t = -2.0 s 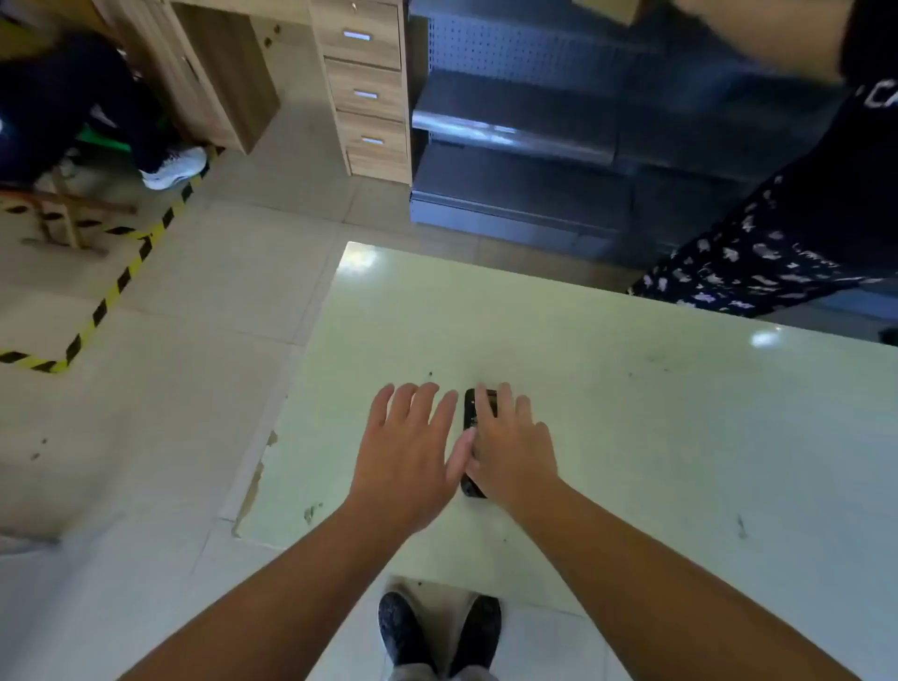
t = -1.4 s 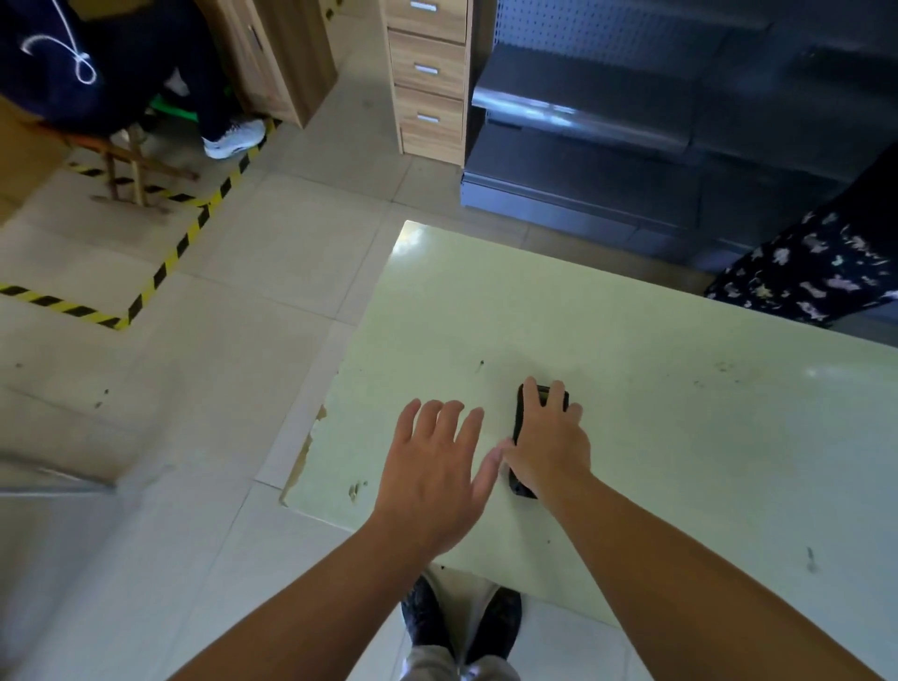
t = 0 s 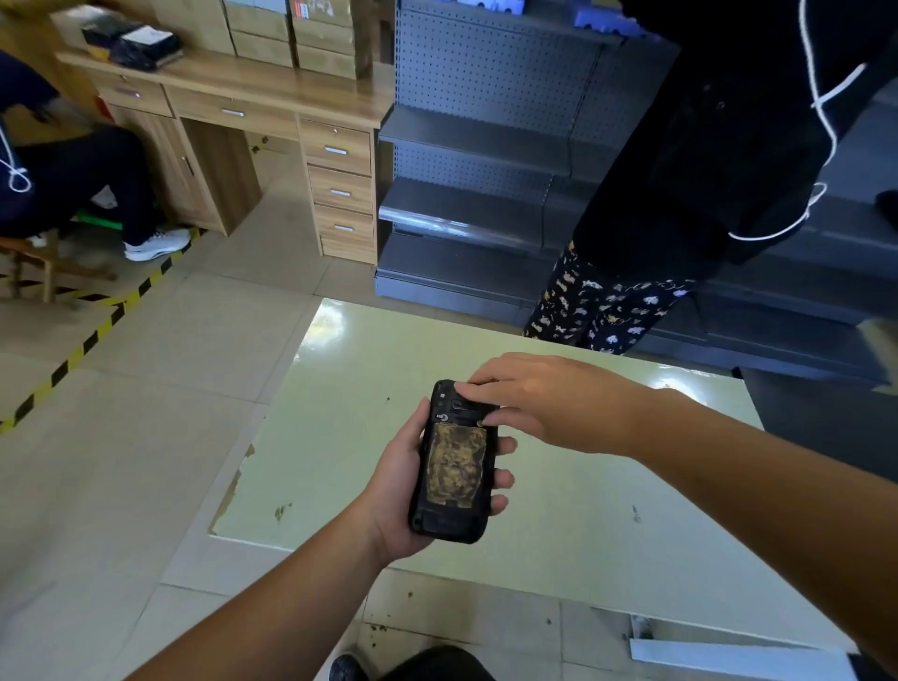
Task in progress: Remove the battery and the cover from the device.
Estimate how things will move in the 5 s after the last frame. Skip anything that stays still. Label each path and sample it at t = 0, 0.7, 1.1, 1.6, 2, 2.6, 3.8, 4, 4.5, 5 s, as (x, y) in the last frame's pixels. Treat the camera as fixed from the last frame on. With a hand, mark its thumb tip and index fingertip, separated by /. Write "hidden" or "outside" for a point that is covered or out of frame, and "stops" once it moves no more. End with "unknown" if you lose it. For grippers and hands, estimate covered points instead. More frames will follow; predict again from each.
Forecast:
black handheld scanner device: (455, 462) (440, 461) (434, 462) (444, 445) (438, 428) (437, 427) (425, 440) (430, 452) (427, 447) (419, 456)
worn brown-black battery cover: (456, 465) (443, 470) (437, 472) (444, 454) (443, 439) (445, 446) (469, 419) (469, 397) (511, 440) (507, 445)
black rectangular battery: hidden hidden hidden hidden hidden hidden (431, 442) (451, 469) (431, 452) (421, 463)
left hand: (444, 395)/(510, 426) (405, 401)/(481, 422) (403, 401)/(479, 429) (407, 391)/(472, 401) (405, 380)/(460, 389) (415, 379)/(463, 388) (396, 403)/(456, 410) (396, 413)/(450, 411) (403, 407)/(457, 425) (398, 415)/(448, 436)
right hand: (483, 408)/(450, 381) (410, 411)/(423, 384) (406, 405)/(415, 390) (426, 387)/(431, 367) (444, 394)/(432, 407) (447, 408)/(435, 404) (445, 415)/(467, 382) (445, 378)/(465, 354) (496, 427)/(511, 416) (434, 447)/(439, 408)

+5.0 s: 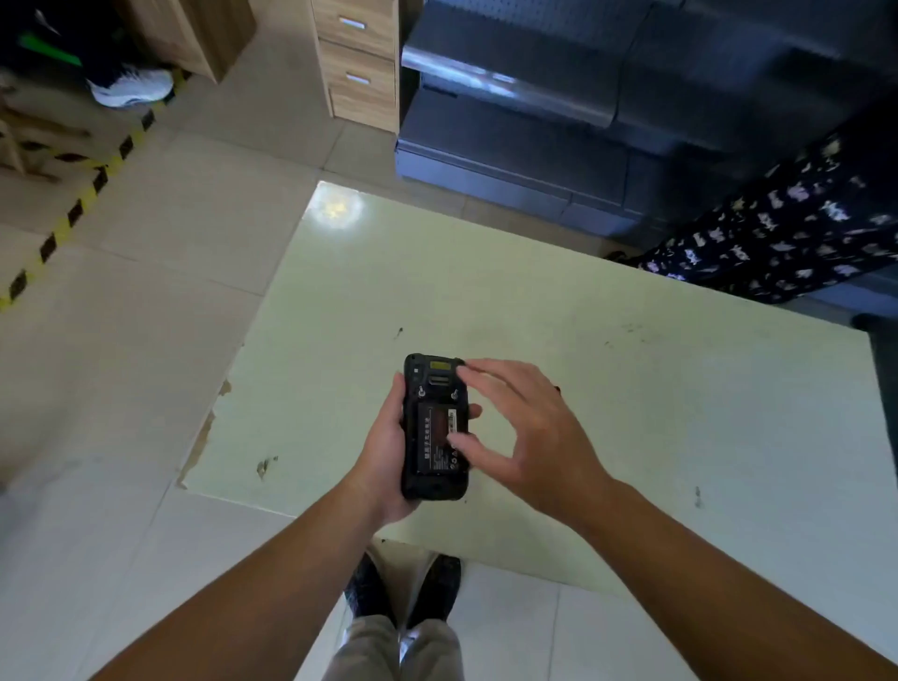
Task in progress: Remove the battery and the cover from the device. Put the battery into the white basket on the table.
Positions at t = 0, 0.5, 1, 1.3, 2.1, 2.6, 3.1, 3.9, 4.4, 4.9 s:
black handheld scanner device: (435, 427) (444, 431) (448, 438) (450, 432) (425, 416) stops
black rectangular battery: (438, 438) (448, 442) (453, 433) (462, 425) (537, 435) (633, 480) (897, 598) outside outside outside
left hand: (409, 372)/(476, 402) (410, 369)/(482, 400) (413, 380)/(479, 399) (419, 375)/(487, 398) (441, 391)/(408, 386) (454, 476)/(458, 446) outside outside outside outside
right hand: (457, 428)/(467, 369) (460, 481)/(455, 416) (462, 445)/(441, 411) (429, 430)/(454, 426) (518, 445)/(543, 409) (652, 498)/(653, 457) outside outside outside outside

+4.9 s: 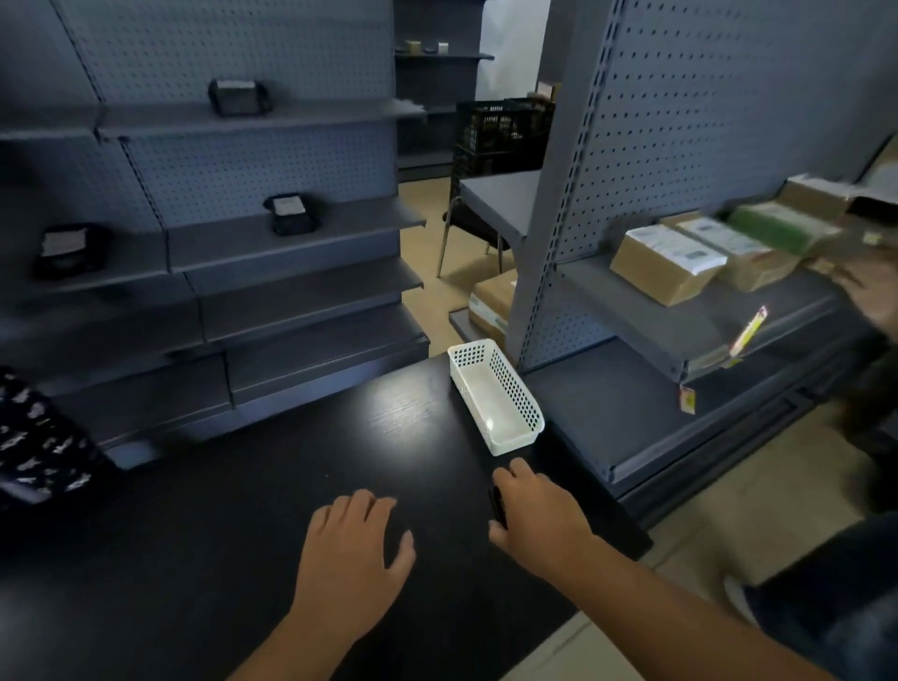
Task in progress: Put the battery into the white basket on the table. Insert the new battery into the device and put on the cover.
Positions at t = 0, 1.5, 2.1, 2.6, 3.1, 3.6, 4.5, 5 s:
black rectangular battery: (500, 506) (489, 410) (489, 410) (489, 410) hidden hidden hidden hidden
black rectangular battery: (536, 507) (536, 507) (463, 522) (373, 541) outside outside hidden hidden
left hand: (407, 548)/(391, 518) (398, 479)/(385, 468) (386, 544)/(369, 538) (276, 672)/(248, 655) outside unknown
right hand: (488, 518)/(497, 486) (502, 423)/(489, 402) (532, 527)/(506, 497) (371, 565)/(341, 535) outside outside unknown

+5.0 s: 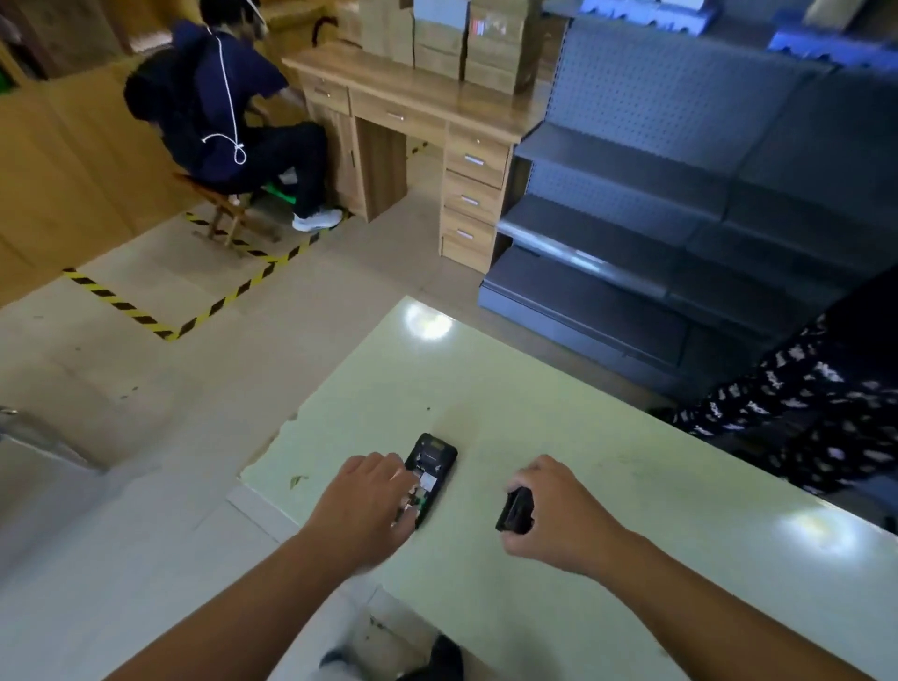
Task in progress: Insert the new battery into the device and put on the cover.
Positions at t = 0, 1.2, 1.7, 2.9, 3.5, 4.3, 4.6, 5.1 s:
black handheld scanner device: (422, 477) (422, 477) (421, 483) (372, 464) (365, 479) (417, 460) (427, 444) (432, 436)
black rectangular battery: (515, 511) (445, 511) (455, 511) (450, 517) (440, 520) (368, 340) (374, 331) (482, 240)
left hand: (417, 497)/(420, 475) (368, 467)/(378, 458) (348, 461)/(359, 451) (365, 412)/(402, 438) (356, 425)/(395, 454) (413, 389)/(456, 439) (427, 370)/(472, 425) (424, 359)/(477, 409)
right hand: (502, 531)/(504, 489) (423, 520)/(445, 483) (403, 463)/(441, 437) (469, 533)/(445, 518) (446, 518)/(449, 519) (383, 379)/(389, 300) (392, 367)/(406, 281) (527, 215)/(457, 224)

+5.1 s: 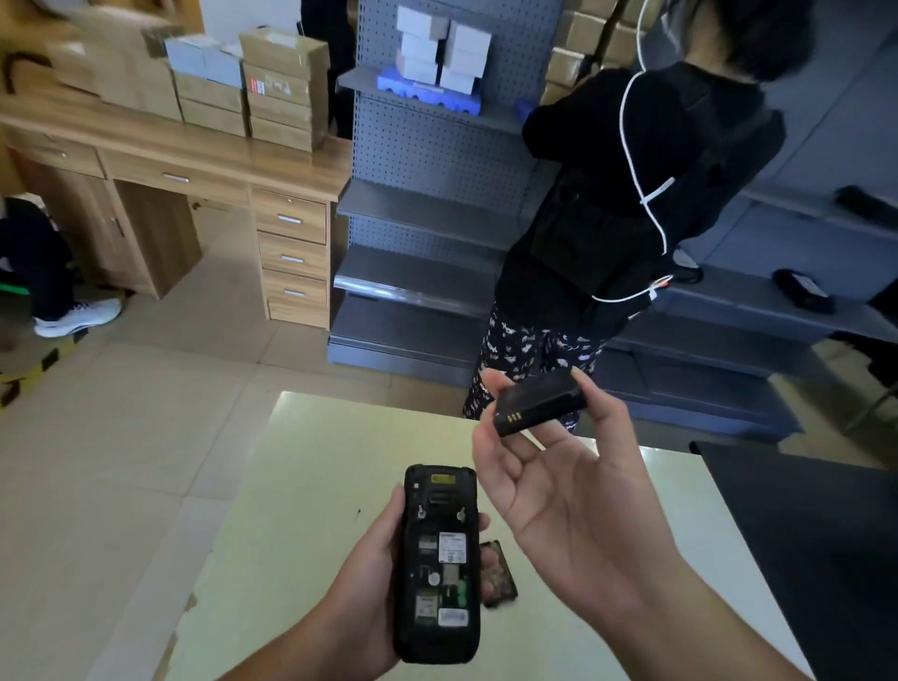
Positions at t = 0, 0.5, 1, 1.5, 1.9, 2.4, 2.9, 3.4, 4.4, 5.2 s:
black handheld scanner device: (438, 563) (433, 570) (429, 569) (411, 559) (406, 548) (414, 529) (422, 538) (417, 541) (378, 577) (356, 580)
black rectangular battery: (539, 402) (464, 532) (417, 607) (409, 575) (407, 563) (414, 540) (424, 547) (419, 550) (380, 585) (357, 584)
left hand: (405, 486)/(476, 517) (407, 485)/(475, 515) (394, 488)/(479, 533) (379, 480)/(458, 520) (368, 472)/(447, 513) (381, 453)/(458, 493) (393, 463)/(470, 509) (390, 468)/(463, 512) (362, 497)/(420, 527) (335, 508)/(391, 530)
right hand: (566, 368)/(479, 377) (463, 488)/(436, 479) (438, 636)/(391, 655) (415, 607)/(395, 586) (416, 586)/(389, 569) (417, 569)/(428, 477) (410, 582)/(434, 508) (405, 583)/(431, 516) (487, 602)/(503, 534) (477, 580)/(494, 545)

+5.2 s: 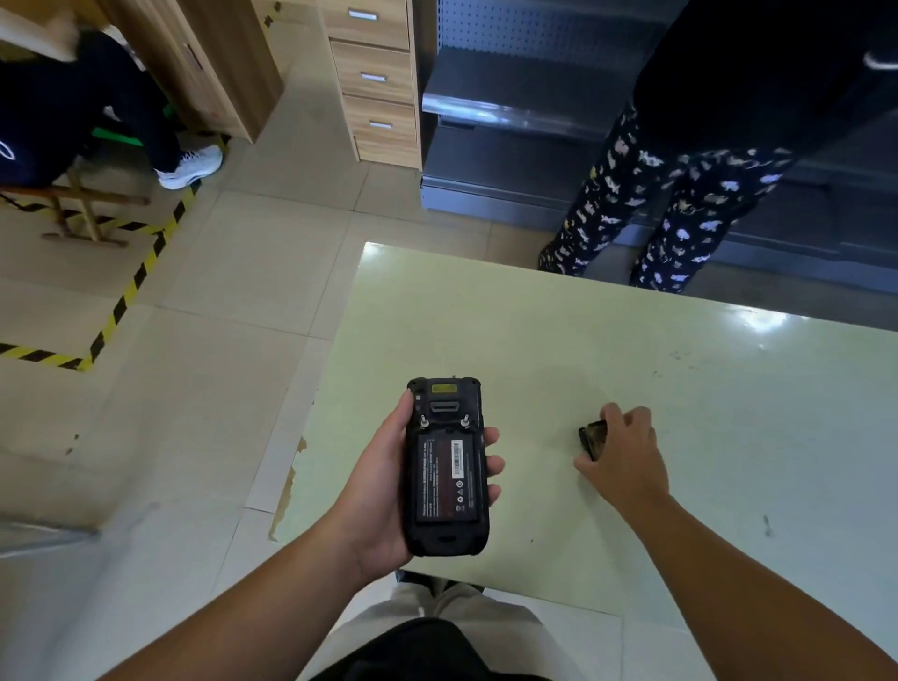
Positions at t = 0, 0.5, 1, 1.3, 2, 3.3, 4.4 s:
black handheld scanner device: (446, 466) (485, 433) (494, 448) (492, 458) (488, 482) (484, 482) (498, 467)
worn brown-black battery cover: (598, 441) (456, 579) hidden hidden hidden hidden hidden
black rectangular battery: (446, 477) (488, 444) (479, 452) (478, 457) hidden (484, 495) (494, 479)
left hand: (419, 392)/(486, 419) (435, 367)/(512, 376) (440, 361)/(530, 391) (442, 369)/(536, 407) (470, 369)/(550, 442) (474, 380)/(558, 429) (475, 353)/(561, 424)
right hand: (583, 460)/(607, 427) (482, 400)/(518, 354) (461, 477)/(501, 397) (466, 498)/(511, 419) (447, 511)/(489, 423) (518, 401)/(574, 347) (469, 558)/(540, 431)

